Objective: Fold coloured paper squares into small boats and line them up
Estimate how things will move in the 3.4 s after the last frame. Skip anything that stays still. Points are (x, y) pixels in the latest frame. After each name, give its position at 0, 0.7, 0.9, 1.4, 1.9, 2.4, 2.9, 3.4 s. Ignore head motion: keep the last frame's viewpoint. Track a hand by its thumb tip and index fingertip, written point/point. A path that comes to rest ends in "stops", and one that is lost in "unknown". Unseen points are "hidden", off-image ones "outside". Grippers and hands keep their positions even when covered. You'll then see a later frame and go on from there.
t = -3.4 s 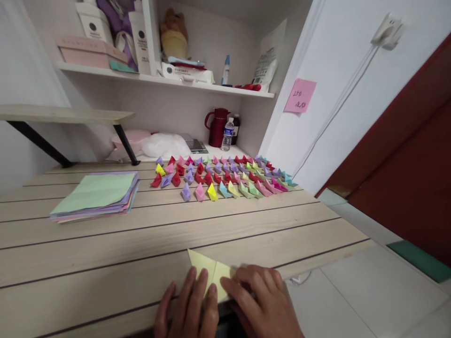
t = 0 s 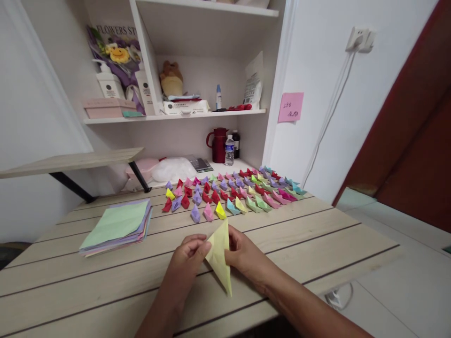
pale yellow folded paper: (220, 255) (210, 283) (212, 291) (226, 289) (234, 319) (232, 314) (233, 318) (235, 321)
left hand: (211, 241)/(213, 249) (193, 265)/(195, 253) (197, 284)/(206, 269) (205, 290)/(214, 275) outside/(228, 302) (225, 330)/(224, 299) (229, 335)/(224, 299) (216, 312)/(224, 297)
right hand: (213, 258)/(213, 242) (227, 274)/(217, 268) (231, 283)/(215, 278) (245, 298)/(224, 275) outside/(237, 311) (249, 330)/(241, 307) (247, 313)/(242, 305) (239, 297)/(245, 302)

